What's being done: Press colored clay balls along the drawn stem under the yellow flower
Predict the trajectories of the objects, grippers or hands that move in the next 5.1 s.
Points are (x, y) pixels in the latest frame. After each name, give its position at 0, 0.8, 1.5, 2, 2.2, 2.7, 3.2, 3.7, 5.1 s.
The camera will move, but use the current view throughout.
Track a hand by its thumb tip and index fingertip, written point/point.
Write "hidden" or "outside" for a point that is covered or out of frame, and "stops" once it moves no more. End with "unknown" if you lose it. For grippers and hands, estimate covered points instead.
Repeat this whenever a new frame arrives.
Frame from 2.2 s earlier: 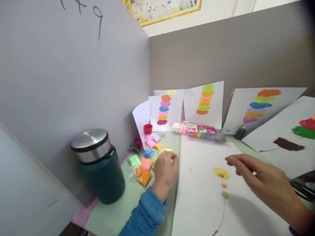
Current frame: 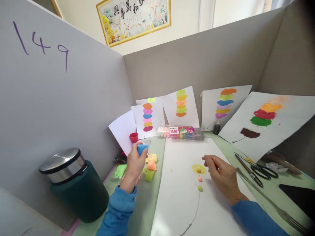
bag of blue clay: (142, 149) (175, 167) (181, 169) (176, 170) (176, 171) (174, 170) (176, 173) (175, 170) (177, 174)
left hand: (146, 150)/(145, 147) (176, 165)/(174, 159) (183, 174)/(183, 175) (178, 169)/(180, 174) (178, 170)/(180, 175) (179, 171)/(179, 175) (177, 178)/(177, 181) (180, 174)/(177, 181) (177, 177)/(181, 168)
right hand: (206, 158)/(203, 161) (189, 167)/(189, 172) (185, 172)/(181, 177) (184, 173)/(179, 173) (183, 174)/(178, 173) (181, 176)/(177, 175) (184, 177)/(184, 181) (182, 175)/(182, 180) (186, 171)/(185, 173)

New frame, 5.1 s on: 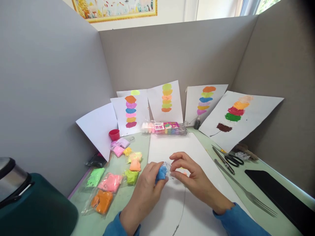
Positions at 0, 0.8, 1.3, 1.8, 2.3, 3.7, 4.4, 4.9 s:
bag of blue clay: (162, 172) (166, 177) (167, 177) (167, 177) (166, 175) (166, 175) (158, 169) (159, 170)
small blue clay ball: hidden hidden hidden hidden hidden (179, 160) (179, 167) (183, 172)
left hand: (164, 177)/(168, 166) (165, 182)/(173, 177) (161, 182)/(169, 181) (159, 179)/(165, 181) (158, 178)/(165, 179) (169, 177)/(166, 184) (161, 170)/(159, 177) (162, 172)/(160, 177)
right hand: (173, 170)/(172, 173) (171, 180)/(167, 175) (171, 178)/(168, 176) (171, 177)/(168, 175) (172, 176)/(169, 173) (180, 162)/(175, 159) (181, 160)/(179, 161) (176, 166)/(169, 162)

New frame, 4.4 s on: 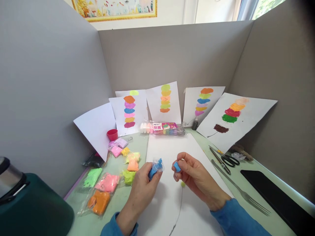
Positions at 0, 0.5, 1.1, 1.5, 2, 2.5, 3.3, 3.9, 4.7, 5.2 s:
bag of blue clay: (156, 169) (157, 170) (159, 171) (161, 176) (157, 174) (159, 172) (160, 181) (162, 185) (129, 176) (111, 171)
small blue clay ball: (177, 167) (180, 172) (184, 177) (183, 179) (182, 186) (183, 177) (184, 177) (181, 180) (178, 169) (169, 169)
left hand: (159, 170)/(157, 177) (160, 172)/(158, 177) (158, 174)/(161, 176) (159, 179)/(165, 177) (158, 177)/(161, 171) (167, 178)/(165, 164) (164, 173)/(163, 174) (165, 174)/(164, 178) (125, 158)/(128, 153) (166, 169)/(175, 174)
right hand: (179, 160)/(177, 161) (173, 166)/(167, 162) (172, 172)/(167, 169) (172, 174)/(166, 174) (168, 182)/(161, 168) (169, 172)/(168, 176) (170, 173)/(171, 178) (169, 174)/(170, 180) (174, 163)/(172, 162) (172, 167)/(163, 161)

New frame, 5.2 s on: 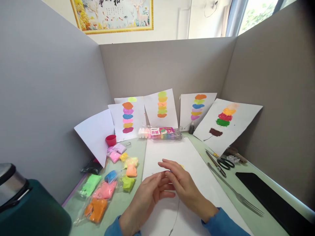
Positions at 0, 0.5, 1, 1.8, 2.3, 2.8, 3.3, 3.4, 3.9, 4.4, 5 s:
small blue clay ball: (166, 173) (157, 172) (155, 171) (156, 169) (149, 171) (153, 171) (155, 171) (156, 172) (163, 174) (182, 196) (179, 199)
left hand: (162, 173)/(171, 177) (157, 172)/(159, 169) (145, 163)/(157, 163) (147, 164)/(157, 163) (138, 160)/(155, 161) (140, 160)/(157, 160) (141, 161)/(157, 162) (138, 161)/(155, 160) (147, 163)/(164, 168) (166, 186)/(168, 187) (168, 187)/(168, 187)
right hand: (167, 171)/(160, 165) (161, 183)/(155, 164) (158, 188)/(151, 169) (160, 184)/(156, 163) (156, 194)/(149, 173) (157, 189)/(151, 170) (161, 183)/(155, 166) (159, 189)/(151, 173) (168, 172)/(163, 170) (185, 197)/(182, 197) (184, 200)/(181, 200)

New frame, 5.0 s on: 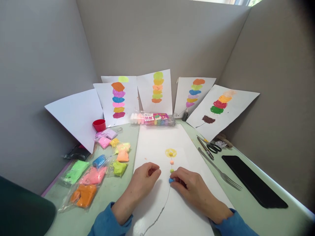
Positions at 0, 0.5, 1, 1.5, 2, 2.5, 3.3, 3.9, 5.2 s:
bag of bright green clay: (76, 172) (76, 172) (76, 172) (76, 172) (76, 172) (99, 166) (146, 153) (151, 155) (154, 151)
left hand: (162, 170)/(161, 170) (161, 171)/(161, 171) (160, 171)/(160, 171) (154, 165)/(154, 173) (109, 160)/(109, 153) (89, 162)/(86, 157) (141, 141)/(143, 145) (148, 147)/(146, 150) (158, 153)/(158, 155)
right hand: (176, 181)/(173, 181) (176, 180)/(173, 180) (180, 175)/(175, 178) (184, 148)/(181, 155) (185, 148)/(180, 150) (189, 147)/(182, 150) (182, 153)/(176, 156) (162, 157)/(162, 159) (163, 158)/(156, 154)

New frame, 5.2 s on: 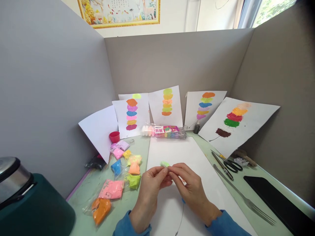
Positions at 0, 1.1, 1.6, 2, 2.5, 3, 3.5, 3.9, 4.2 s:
bag of bright green clay: (165, 166) (164, 169) (165, 168) (164, 166) (170, 166) (173, 173) (166, 170) (167, 171) (169, 175)
left hand: (169, 168)/(169, 170) (169, 169)/(166, 175) (166, 173)/(167, 177) (167, 175)/(168, 185) (171, 176)/(169, 177) (169, 179)/(176, 169) (165, 174)/(168, 165) (166, 173)/(172, 164) (169, 182)/(173, 166)
right hand: (174, 173)/(167, 169) (172, 174)/(169, 179) (170, 174)/(173, 182) (174, 175)/(172, 178) (179, 166)/(179, 171) (177, 166)/(180, 172) (176, 169)/(170, 167) (174, 171)/(171, 172) (176, 170)/(172, 170)

